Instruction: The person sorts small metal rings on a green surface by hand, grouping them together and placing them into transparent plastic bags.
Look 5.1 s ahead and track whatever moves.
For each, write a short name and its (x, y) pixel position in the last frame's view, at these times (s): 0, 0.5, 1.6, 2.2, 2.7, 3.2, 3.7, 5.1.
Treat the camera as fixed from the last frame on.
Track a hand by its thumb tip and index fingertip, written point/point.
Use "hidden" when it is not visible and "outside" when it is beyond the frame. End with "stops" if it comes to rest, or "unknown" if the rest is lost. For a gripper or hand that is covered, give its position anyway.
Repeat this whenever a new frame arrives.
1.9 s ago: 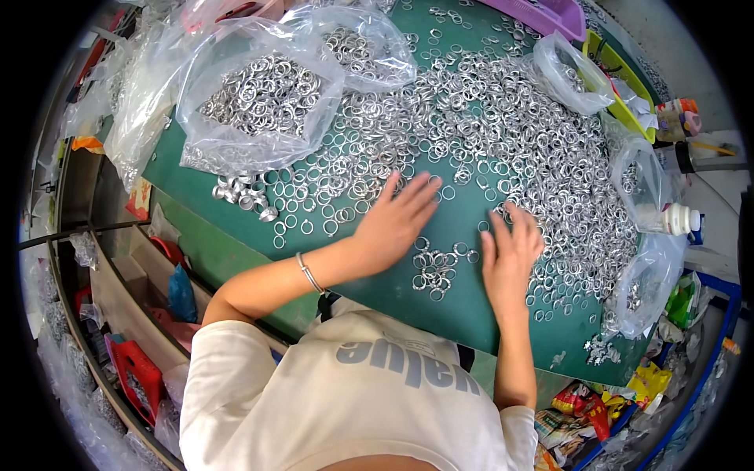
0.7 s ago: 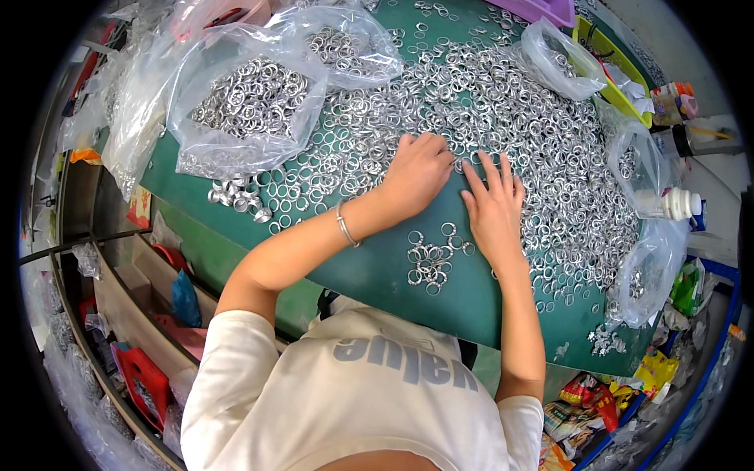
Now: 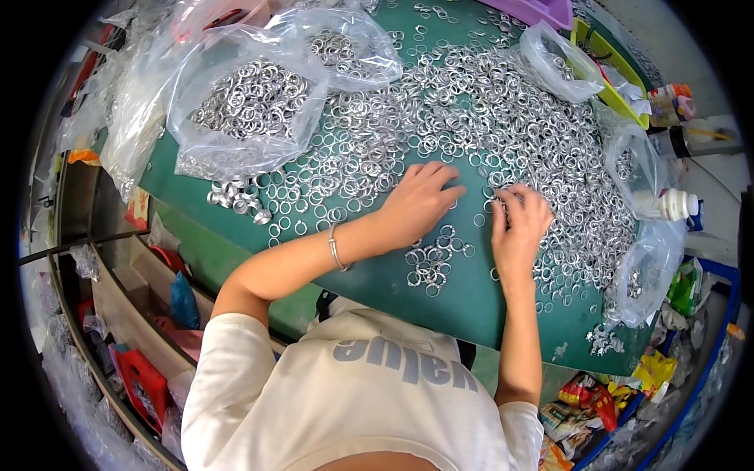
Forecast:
left hand: (439, 199)/(457, 188) (412, 185)/(433, 170) (355, 204)/(366, 180) (385, 237)/(408, 207) (386, 246)/(413, 218) (383, 269)/(420, 239) (365, 238)/(392, 205) (370, 191)/(375, 179)
right hand: (498, 204)/(500, 195) (455, 239)/(460, 217) (436, 242)/(434, 216) (424, 208)/(418, 183) (438, 244)/(433, 212) (433, 263)/(431, 229) (424, 231)/(420, 201) (447, 220)/(444, 206)

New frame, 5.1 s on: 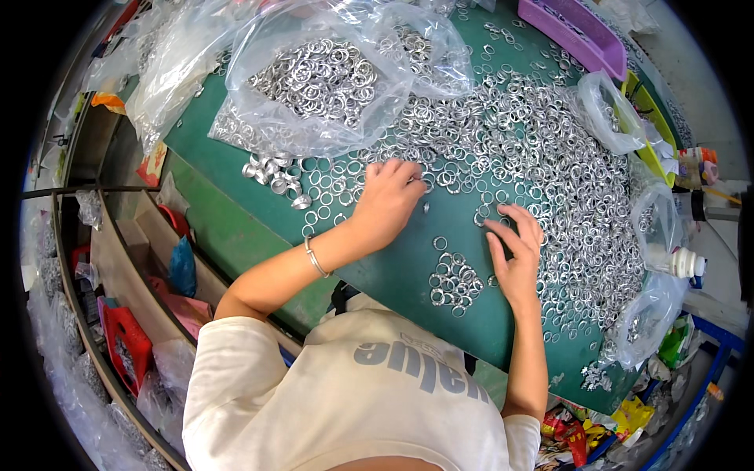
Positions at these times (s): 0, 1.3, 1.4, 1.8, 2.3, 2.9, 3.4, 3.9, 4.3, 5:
first bunch of silver metal rings: (455, 281) (455, 281) (455, 281) (455, 281) (454, 284) (429, 303) (407, 317) (345, 309) (294, 73) hidden
left hand: (415, 197)/(423, 187) (421, 213)/(424, 197) (424, 216)/(426, 203) (429, 265)/(457, 245) (389, 328)/(407, 333) (417, 275)/(448, 310) (423, 287)/(432, 303) (354, 282)/(363, 284) (272, 60)/(283, 52) (543, 253)/(567, 243)
right hand: (483, 239)/(482, 226) (459, 267)/(463, 234) (468, 268)/(470, 239) (479, 286)/(479, 257) (465, 289)/(476, 256) (414, 319)/(417, 283) (397, 349)/(389, 337) (464, 316)/(442, 305) (451, 317)/(439, 307) (495, 269)/(536, 259)

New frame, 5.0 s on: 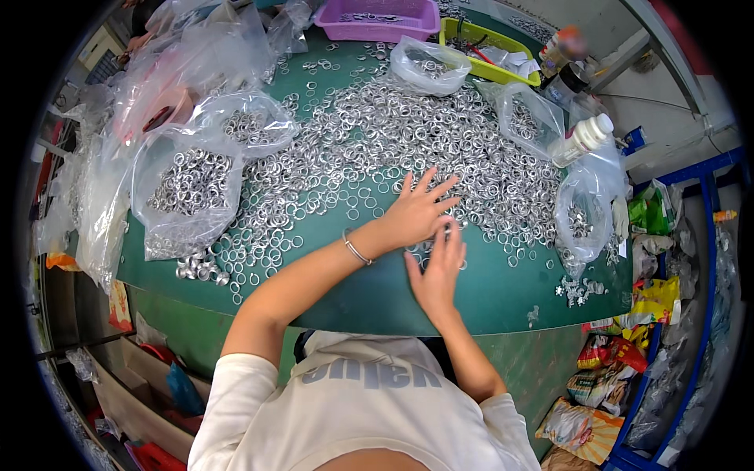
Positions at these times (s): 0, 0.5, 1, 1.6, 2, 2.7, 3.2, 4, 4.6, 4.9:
left hand: (440, 217)/(457, 195) (335, 236)/(350, 219) (324, 257)/(334, 239) (362, 286)/(372, 264) (327, 270)/(334, 249) (353, 289)/(362, 275) (353, 259)/(356, 245) (322, 259)/(329, 245) (356, 242)/(358, 224) (332, 241)/(333, 230)
right hand: (407, 255)/(437, 226) (432, 233)/(426, 220) (436, 263)/(434, 245) (405, 264)/(400, 234) (386, 296)/(381, 264) (376, 262)/(372, 232) (382, 258)/(377, 236) (386, 279)/(377, 261) (378, 230)/(374, 205) (396, 274)/(388, 249)

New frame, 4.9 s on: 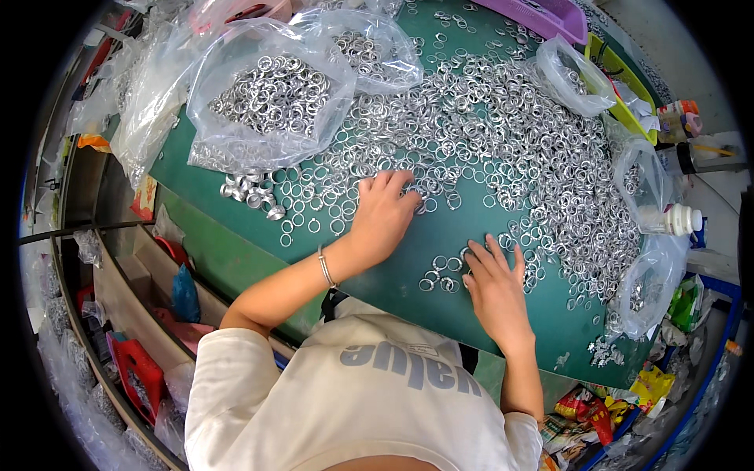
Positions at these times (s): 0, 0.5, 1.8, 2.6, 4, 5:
left hand: (413, 212)/(419, 201) (416, 230)/(422, 210) (430, 248)/(438, 238) (414, 240)/(436, 220) (442, 269)/(476, 252) (455, 232)/(481, 218)
right hand: (466, 272)/(469, 244) (478, 225)/(486, 197) (458, 222)/(459, 199) (458, 260)/(461, 232) (474, 289)/(488, 262) (491, 248)/(504, 220)

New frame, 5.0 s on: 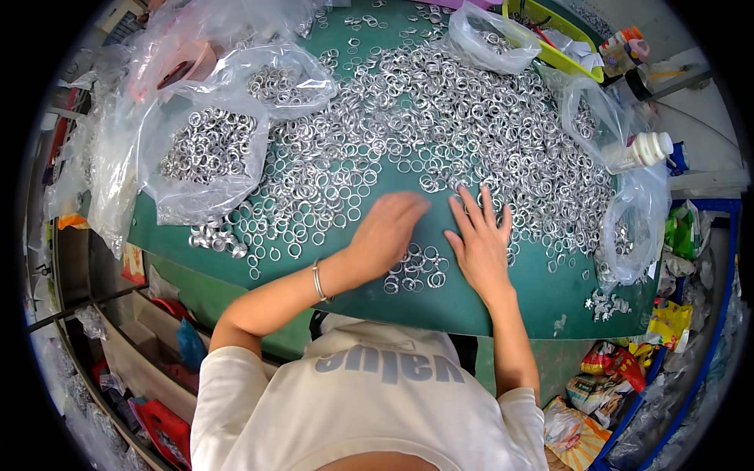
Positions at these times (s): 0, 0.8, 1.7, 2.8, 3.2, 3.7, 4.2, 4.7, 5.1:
left hand: (409, 226)/(429, 205) (408, 259)/(417, 248) (438, 214)/(443, 200) (412, 227)/(440, 209) (405, 243)/(427, 233) (409, 225)/(422, 211) (385, 199)/(401, 169) (394, 201)/(417, 168) (399, 239)/(435, 215)
right hand: (452, 232)/(456, 201) (446, 256)/(450, 230) (478, 227)/(485, 212) (465, 245)/(465, 233) (463, 230)/(467, 224) (450, 251)/(450, 244) (473, 205)/(478, 192) (452, 228)/(454, 214) (456, 223)/(457, 202)

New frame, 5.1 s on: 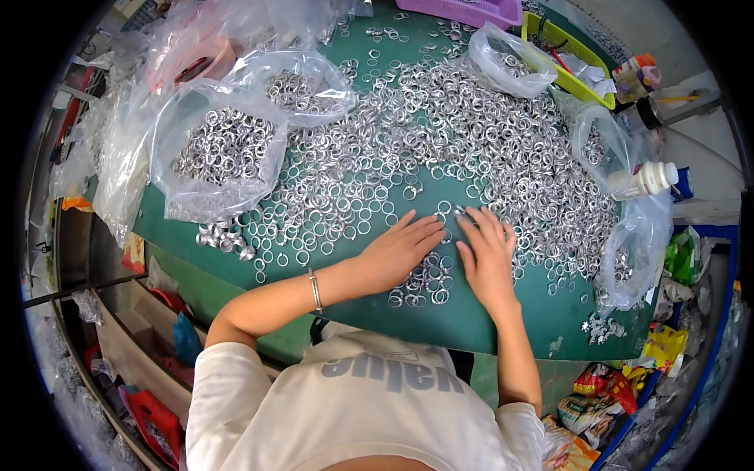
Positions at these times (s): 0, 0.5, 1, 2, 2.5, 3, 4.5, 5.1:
second bunch of silver metal rings: (422, 280) (422, 280) (422, 280) (405, 282) (393, 304) (397, 301) (357, 333) (308, 353)
left hand: (406, 253)/(443, 232) (412, 252)/(436, 239) (424, 201)/(437, 184) (359, 321)/(379, 326) (383, 284)/(424, 315) (386, 288)/(424, 316) (368, 308)/(380, 315) (311, 322)/(320, 324)
right hand: (463, 241)/(465, 220) (465, 231)/(471, 215) (459, 238)/(458, 227) (401, 305)/(400, 260) (392, 318)/(391, 276) (424, 295)/(416, 270) (368, 335)/(353, 329) (375, 310)/(365, 292)

